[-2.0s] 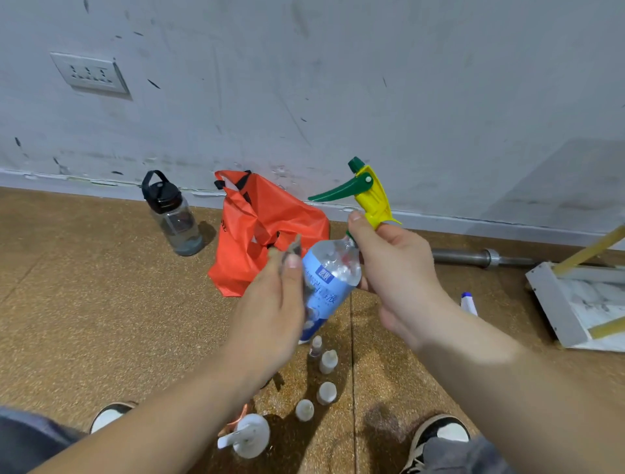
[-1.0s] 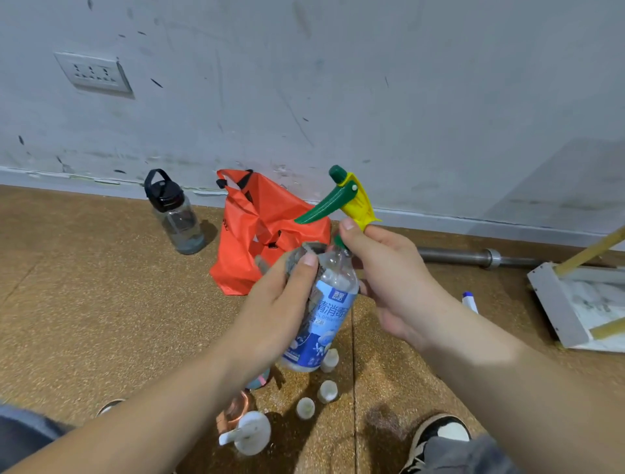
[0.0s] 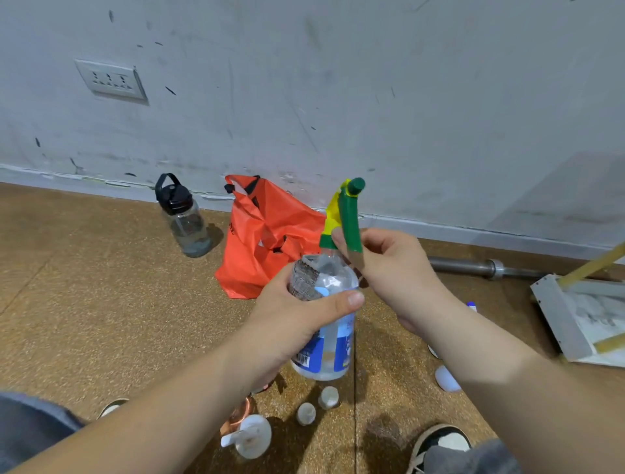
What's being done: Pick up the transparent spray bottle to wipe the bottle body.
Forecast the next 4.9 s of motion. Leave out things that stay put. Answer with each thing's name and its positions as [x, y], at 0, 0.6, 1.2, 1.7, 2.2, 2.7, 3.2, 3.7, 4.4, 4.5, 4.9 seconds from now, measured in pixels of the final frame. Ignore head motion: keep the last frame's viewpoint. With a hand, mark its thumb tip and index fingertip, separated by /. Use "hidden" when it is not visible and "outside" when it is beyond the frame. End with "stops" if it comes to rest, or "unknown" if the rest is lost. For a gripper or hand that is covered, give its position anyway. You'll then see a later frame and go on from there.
transparent spray bottle with yellow-green trigger: [330, 288] [316, 276] [331, 279] [317, 302] [314, 319] [330, 302] [335, 288] [335, 274] [330, 287] [333, 283] [337, 281]
gray striped cloth: [304, 280] [299, 276] [329, 276] [285, 295] [280, 304] [309, 289] [307, 307] [289, 320] [297, 341] [300, 343] [295, 262]
left hand: [362, 308]/[337, 274] [351, 296]/[304, 254] [341, 291]/[324, 231] [310, 259]/[324, 270] [303, 257]/[336, 277] [304, 250]/[335, 263] [306, 267]/[330, 278] [281, 278]/[291, 285] [306, 280]/[335, 303] [309, 279]/[333, 299] [289, 253]/[312, 264]
right hand: [335, 233]/[337, 255] [342, 219]/[334, 233] [342, 229]/[336, 250] [342, 236]/[336, 247] [342, 232]/[331, 245] [345, 226]/[341, 240] [347, 221]/[341, 231] [390, 211]/[370, 224] [373, 215]/[358, 233] [378, 211]/[363, 229] [386, 210]/[366, 227]

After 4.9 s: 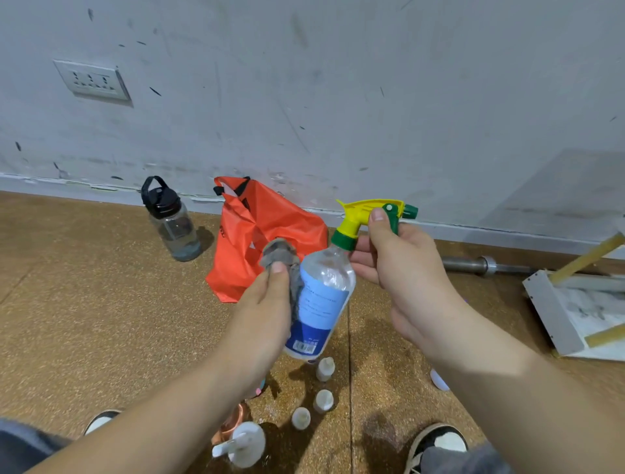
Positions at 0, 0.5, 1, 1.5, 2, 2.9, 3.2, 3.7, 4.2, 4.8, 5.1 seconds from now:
transparent spray bottle with yellow-green trigger: [326, 283] [317, 317] [303, 323] [323, 283] [308, 290] [280, 301] [303, 312] [323, 315] [332, 346] [308, 321] [307, 330]
gray striped cloth: [283, 266] [304, 258] [278, 286] [301, 361] [284, 251] [249, 277] [253, 283] [256, 273] [320, 283] [290, 260] [279, 322]
left hand: [276, 257]/[301, 267] [300, 257]/[321, 259] [295, 253]/[322, 264] [288, 291]/[318, 309] [285, 262]/[300, 252] [284, 227]/[282, 239] [272, 229]/[289, 232] [239, 194]/[269, 219] [332, 294]/[349, 277] [293, 271]/[314, 284] [314, 287]/[337, 316]
right hand: [375, 210]/[355, 227] [350, 223]/[336, 246] [337, 221]/[321, 245] [375, 209]/[359, 226] [316, 231]/[313, 246] [296, 279]/[278, 267] [303, 255]/[306, 266] [315, 240]/[321, 262] [317, 238]/[327, 267] [309, 246]/[308, 262] [306, 247]/[308, 264]

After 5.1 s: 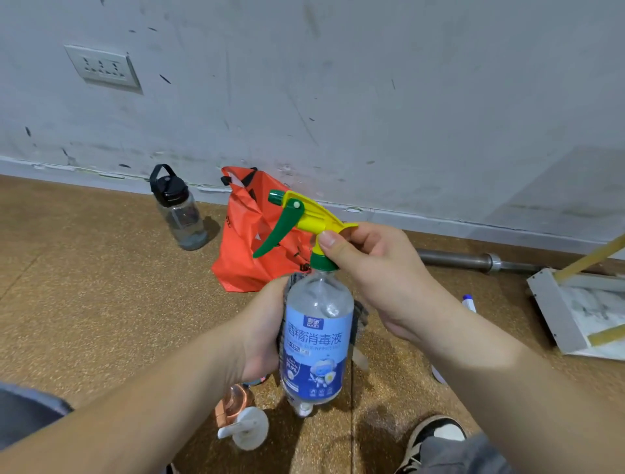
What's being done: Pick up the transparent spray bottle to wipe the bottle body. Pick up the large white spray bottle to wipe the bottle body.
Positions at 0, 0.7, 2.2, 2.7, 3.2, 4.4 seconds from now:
transparent spray bottle with yellow-green trigger: [318, 315] [342, 286] [467, 392] [460, 400] [456, 404] [456, 404]
large white spray bottle with teal label: [249, 428] [249, 428] hidden hidden hidden [229, 440]
gray striped cloth: [288, 308] [305, 356] [387, 385] [383, 392] [359, 407] [208, 430]
left hand: [323, 275]/[346, 304] [309, 282]/[328, 300] [399, 344]/[384, 341] [393, 361]/[371, 356] [375, 373]/[355, 372] [223, 443]/[213, 437]
right hand: [318, 234]/[318, 252] [350, 223]/[366, 249] [466, 377]/[475, 390] [472, 403]/[470, 399] [416, 409]/[417, 411] [275, 417]/[256, 418]

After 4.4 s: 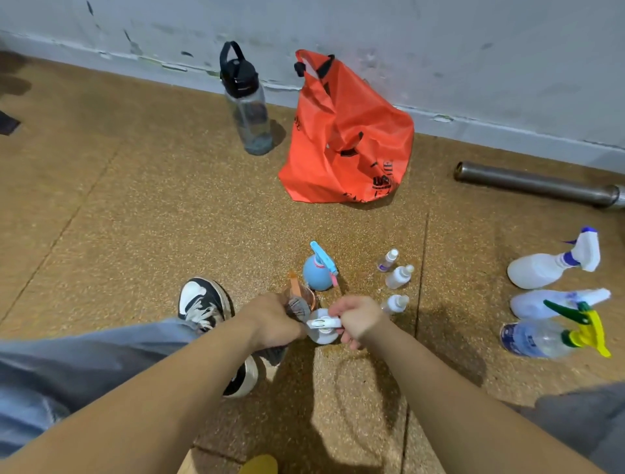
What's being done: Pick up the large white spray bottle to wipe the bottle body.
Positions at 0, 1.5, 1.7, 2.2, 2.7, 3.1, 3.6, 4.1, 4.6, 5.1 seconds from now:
gray striped cloth: [293, 318] [455, 202] [465, 189] [452, 95] [533, 145] [422, 129] [434, 152] [472, 153] [468, 157] [482, 144]
left hand: [307, 331]/[298, 324] [453, 138]/[450, 160] [456, 127]/[487, 145] [423, 67]/[483, 94] [532, 133]/[501, 146] [424, 57]/[461, 66] [434, 38]/[456, 109] [485, 182]/[494, 139] [480, 187]/[502, 148] [500, 184]/[506, 132]
right hand: [349, 319]/[330, 317] [604, 149]/[619, 160] [578, 137]/[579, 151] [499, 180]/[497, 170] [487, 207]/[481, 218] [493, 197]/[555, 215] [484, 197]/[526, 218] [489, 194]/[480, 214] [481, 196]/[486, 215] [485, 194]/[475, 193]

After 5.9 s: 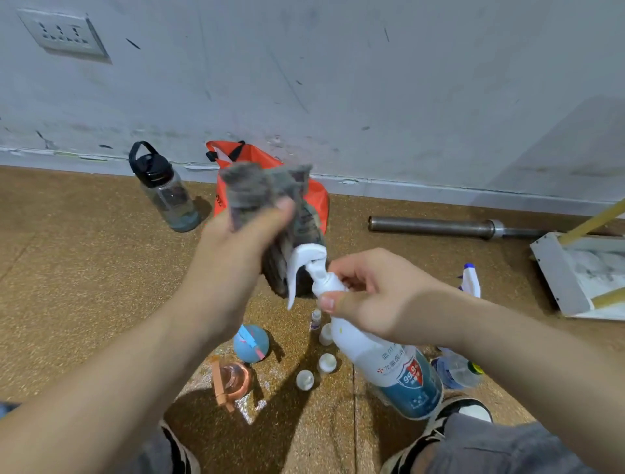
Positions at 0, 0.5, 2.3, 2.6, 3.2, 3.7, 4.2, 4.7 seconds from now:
large white spray bottle with teal label: [376, 350] [373, 353] [346, 283] [349, 291] [356, 267] [337, 275] [335, 306] [342, 311]
gray striped cloth: [278, 215] [289, 272] [304, 273] [325, 258] [304, 286] [292, 309] [334, 237] [337, 260]
left hand: [289, 207]/[296, 197] [289, 211]/[297, 228] [298, 289]/[305, 304] [311, 266]/[322, 275] [305, 287]/[321, 282] [284, 283]/[304, 303] [323, 234]/[353, 235] [338, 264]/[349, 254]
right hand: [321, 293]/[356, 299] [313, 288]/[333, 299] [365, 210]/[360, 219] [366, 209]/[367, 223] [388, 198]/[388, 208] [372, 198]/[354, 214] [342, 225]/[335, 248] [338, 213]/[339, 253]

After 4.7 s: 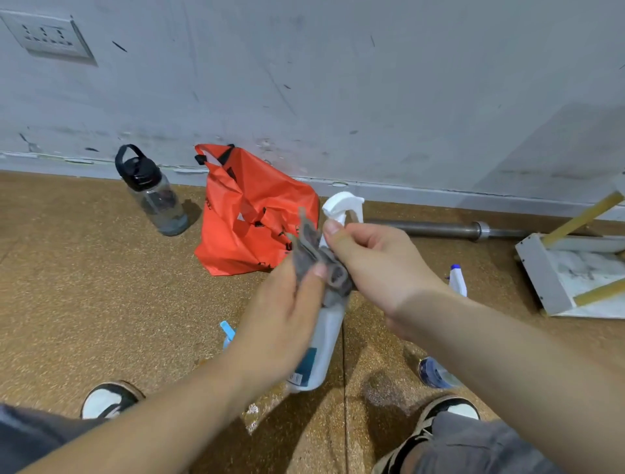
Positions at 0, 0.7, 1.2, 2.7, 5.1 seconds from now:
large white spray bottle with teal label: [327, 313] [343, 300] [342, 306] [311, 274] [320, 292]
gray striped cloth: [322, 262] [333, 275] [329, 275] [271, 315] [280, 322]
left hand: [322, 266]/[334, 256] [332, 287]/[338, 274] [326, 276]/[336, 279] [284, 272]/[317, 299] [281, 282]/[299, 301]
right hand: [322, 216]/[325, 256] [353, 200]/[346, 240] [343, 208]/[343, 254] [354, 190]/[337, 208] [343, 229]/[329, 224]

